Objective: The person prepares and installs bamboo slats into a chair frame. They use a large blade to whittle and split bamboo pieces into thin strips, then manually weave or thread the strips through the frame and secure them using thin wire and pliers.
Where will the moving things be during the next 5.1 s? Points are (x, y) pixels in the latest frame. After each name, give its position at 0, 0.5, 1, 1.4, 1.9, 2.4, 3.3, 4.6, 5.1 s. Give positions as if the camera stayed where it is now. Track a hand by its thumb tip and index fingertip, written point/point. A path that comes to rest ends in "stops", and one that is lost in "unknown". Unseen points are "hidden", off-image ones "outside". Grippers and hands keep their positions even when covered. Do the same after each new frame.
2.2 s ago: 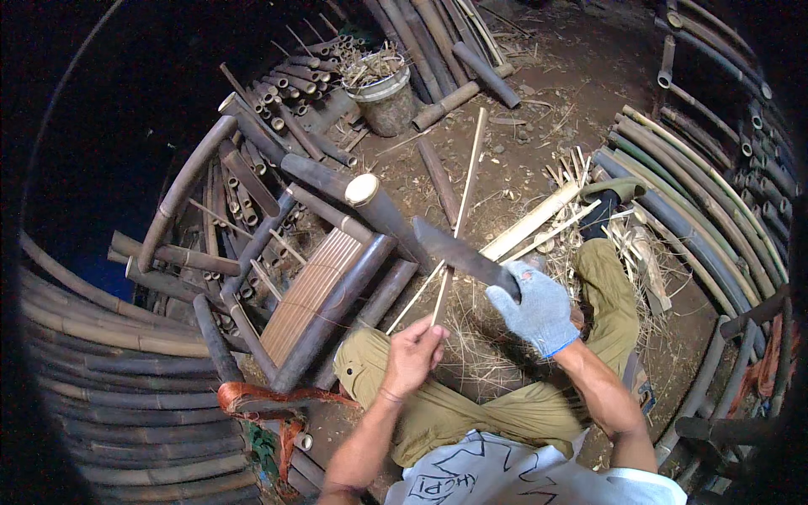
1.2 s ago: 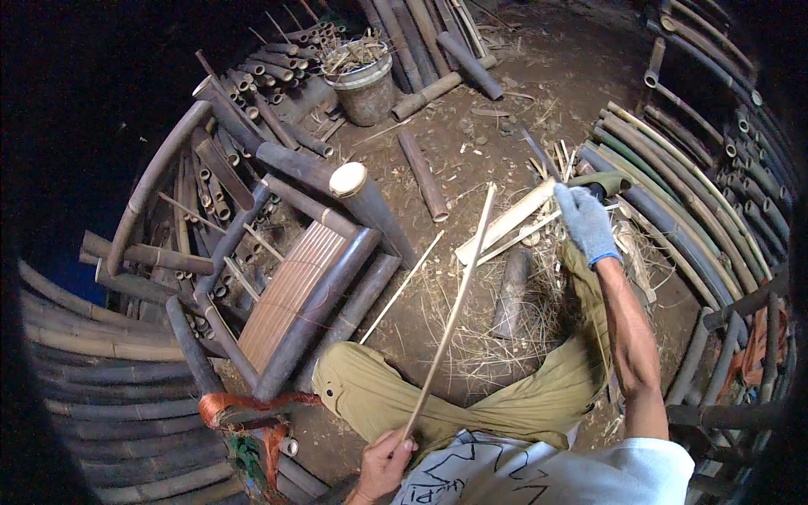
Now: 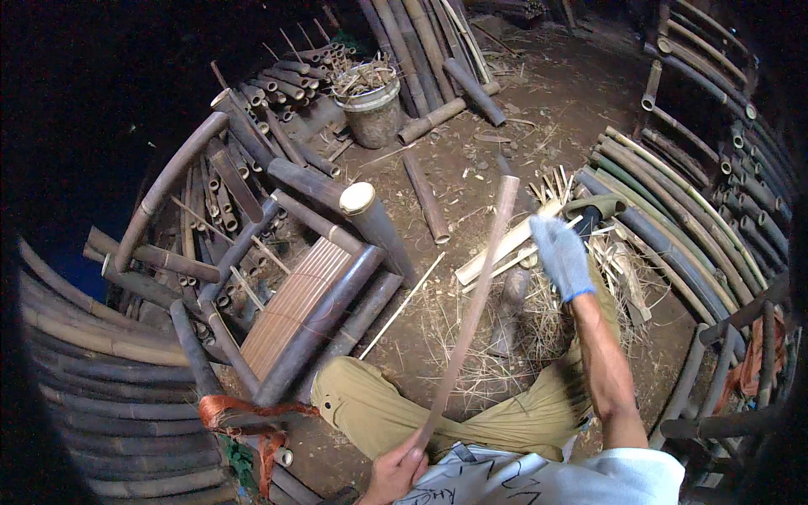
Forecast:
large knife with wooden handle: (523, 202) (430, 331) (500, 230) (488, 235) (443, 310) (551, 179) (505, 235) (436, 317) (538, 230)
thin bamboo slat: (468, 322) (433, 253) (456, 328) (420, 302) (449, 265) (446, 329) (461, 356) (437, 342) (416, 364)
left hand: (417, 452)/(421, 429) (415, 336)/(436, 332) (418, 423)/(436, 405) (404, 393)/(414, 379) (443, 348)/(457, 340) (413, 442)/(420, 431) (444, 391)/(459, 379) (426, 390)/(441, 393) (399, 421)/(412, 417)
right hand: (534, 221)/(540, 233) (455, 353)/(480, 336) (516, 251)/(531, 250) (509, 270)/(518, 269) (465, 332)/(482, 317) (557, 206)/(559, 216) (483, 256)/(491, 271) (460, 330)/(480, 318) (540, 247)/(544, 251)

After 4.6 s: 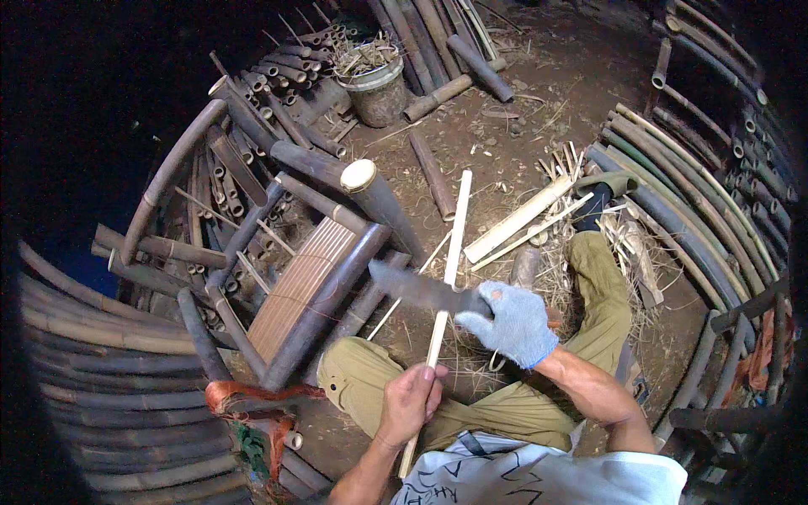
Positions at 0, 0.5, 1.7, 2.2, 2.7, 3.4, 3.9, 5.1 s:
large knife with wooden handle: (439, 297) (545, 206) (434, 307) (490, 241) (451, 306) (524, 229) (513, 266) (462, 300)
thin bamboo slat: (441, 322) (420, 345) (427, 284) (446, 340) (429, 313) (284, 301) (338, 308) (286, 258)
left hand: (429, 372)/(445, 376) (403, 404)/(416, 400) (426, 332)/(432, 324) (431, 396)/(434, 378) (419, 369)/(421, 342) (341, 348)/(345, 334) (336, 307)/(332, 301) (276, 255)/(280, 263)
right hand: (464, 310)/(486, 297) (547, 223)/(552, 227) (460, 325)/(484, 312) (499, 264)/(519, 263) (475, 325)/(495, 311) (535, 251)/(549, 254) (476, 280)/(477, 266) (342, 174)/(345, 155)

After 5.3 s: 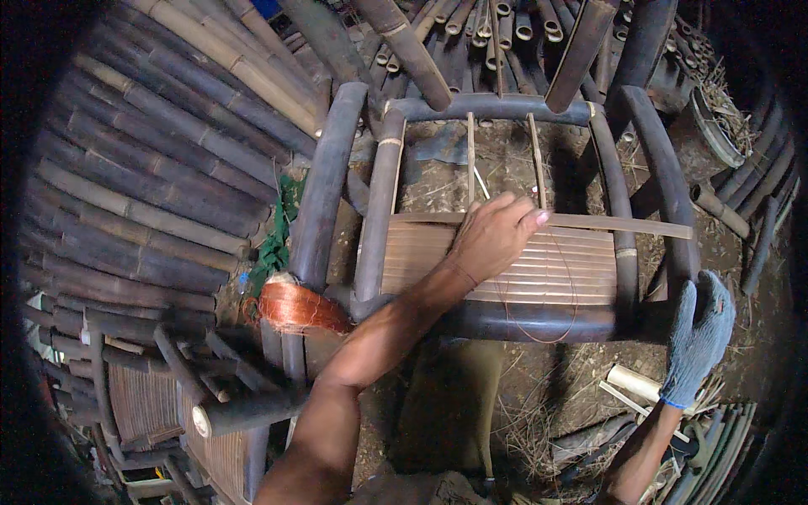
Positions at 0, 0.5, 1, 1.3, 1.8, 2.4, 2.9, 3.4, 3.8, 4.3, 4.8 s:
thin bamboo slat: (543, 220) (508, 171) (503, 186) (511, 204) (508, 225) (503, 224) stops
thin copper wire: (566, 268) (566, 268) (566, 268) (566, 268) (566, 268) (578, 246) (563, 179) (540, 216) (555, 222) (581, 221) (557, 235)
left hand: (539, 216)/(526, 213) (524, 172)/(542, 154) (531, 185)/(552, 167) (547, 206)/(561, 192) (528, 238)/(514, 194) (466, 255)/(439, 208) (529, 203)/(528, 203) (534, 216)/(533, 217) (553, 223)/(550, 223) (538, 218)/(537, 205) (537, 226)/(530, 232)
right hand: (695, 287)/(710, 275) (689, 287)/(704, 277) (690, 284)/(704, 278) (690, 282)/(704, 275) (592, 308)/(618, 296) (624, 303)/(620, 306) (626, 171)/(627, 170) (556, 214)/(555, 203) (562, 227)/(565, 221) (668, 222)/(655, 228) (574, 242)/(586, 258)

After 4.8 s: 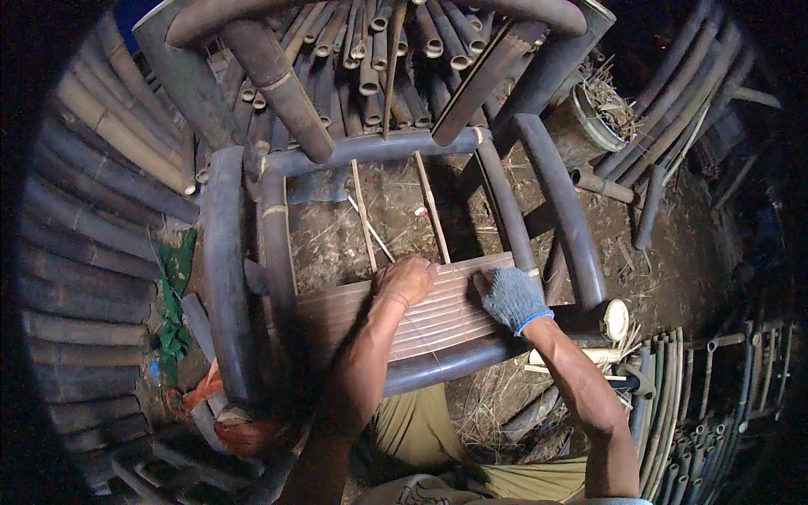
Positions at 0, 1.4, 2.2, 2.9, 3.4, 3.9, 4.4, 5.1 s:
thin copper wire: (461, 271) (449, 314) hidden hidden hidden hidden hidden hidden
thin copper wire: (419, 333) (393, 352) (389, 257) (388, 255) (387, 260) (405, 273) (418, 307) (404, 272)
left hand: (439, 267)/(431, 270) (395, 298)/(361, 271) (374, 271)/(374, 268) (375, 268)/(373, 263) (380, 268)/(379, 267) (368, 253)/(366, 245) (382, 277)/(380, 255) (381, 280)/(373, 288)
right hand: (480, 277)/(492, 286) (417, 367)/(420, 361) (387, 271)/(380, 267) (389, 269)/(388, 263) (394, 281)/(393, 253) (451, 295)/(453, 303) (450, 328)/(447, 334) (419, 270)/(439, 270)

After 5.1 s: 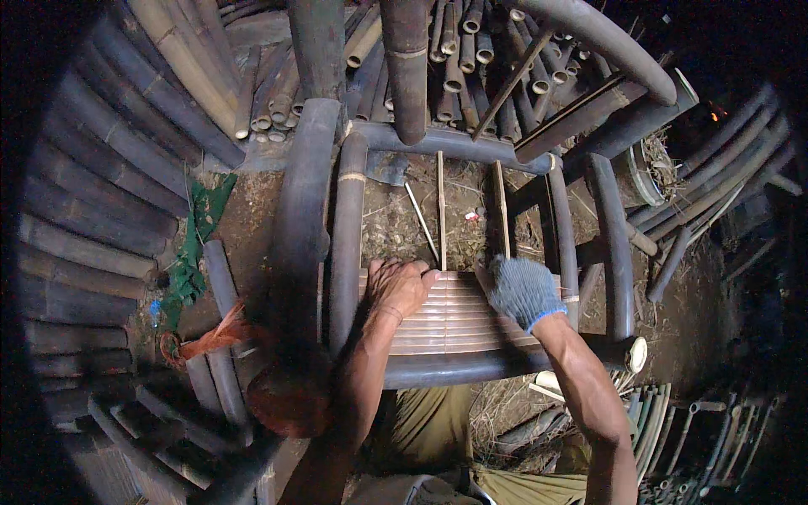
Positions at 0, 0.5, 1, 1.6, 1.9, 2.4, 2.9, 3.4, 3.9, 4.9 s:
large knife with wooden handle: hidden hidden hidden hidden (551, 438) (525, 428) (540, 436) (607, 430) (589, 441) (573, 456)
thin bamboo slat: (552, 395) (552, 395) (552, 395) (552, 395) (552, 395) (552, 395) (603, 424) (622, 458) (609, 497) (617, 504)
thin copper wire: (465, 270) (450, 267) (449, 285) (429, 308) (419, 319) hidden hidden hidden hidden hidden
left hand: (440, 273)/(426, 279) (441, 272)/(430, 275) (444, 273)/(434, 279) (434, 265)/(418, 247) (434, 263)/(416, 243) (540, 392)/(541, 384) (538, 392)/(540, 388) (553, 455)/(554, 449) (530, 491)/(530, 483) (548, 492)/(550, 483)
right hand: (486, 271)/(499, 276) (490, 248)/(477, 263) (446, 281)/(455, 291) (471, 381)/(476, 363) (515, 442)/(523, 436) (508, 449)/(513, 450) (525, 449)/(522, 451) (592, 454)/(595, 451) (580, 461)/(581, 460) (561, 477)/(565, 473)

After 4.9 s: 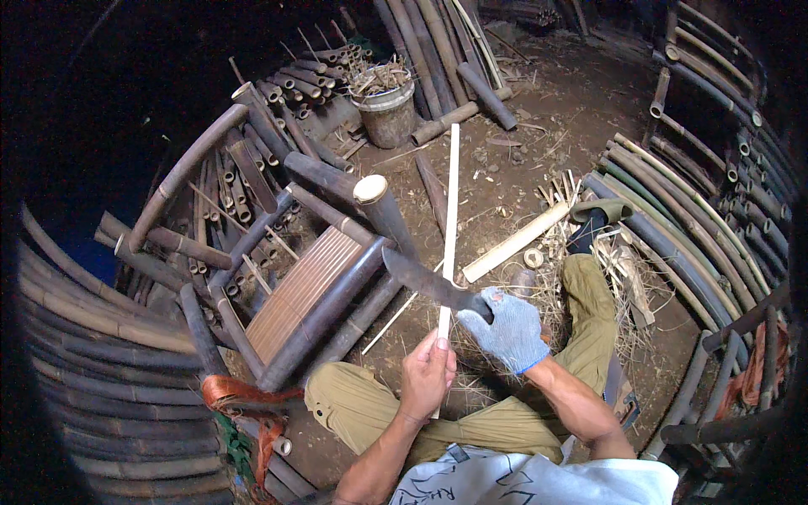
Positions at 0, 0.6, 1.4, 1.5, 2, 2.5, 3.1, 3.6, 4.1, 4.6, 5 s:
large knife with wooden handle: (442, 290) (511, 233) (445, 305) (440, 301) (554, 175) (435, 307) (544, 184) (480, 258) (438, 310) (442, 278) (464, 245)
thin bamboo slat: (448, 268) (454, 332) (441, 252) (435, 253) (464, 323) (437, 262) (453, 326) (390, 417) (426, 307) (420, 334) (405, 329)
left hand: (443, 338)/(456, 330) (417, 434)/(428, 438) (440, 320)/(454, 327) (433, 325)/(447, 316) (418, 433)/(425, 414) (435, 333)/(434, 322) (420, 425)/(424, 413) (450, 333)/(435, 309) (424, 353)/(433, 344) (417, 388)/(417, 370) (405, 370)/(409, 349)
right hand: (464, 315)/(484, 308) (518, 231)/(527, 233) (462, 332)/(485, 326) (457, 329)/(478, 323) (550, 209)/(559, 213) (458, 328)/(483, 320) (548, 215)/(557, 227) (458, 284)/(458, 297) (459, 330)/(484, 320) (459, 300)/(484, 293) (480, 275)/(497, 278)

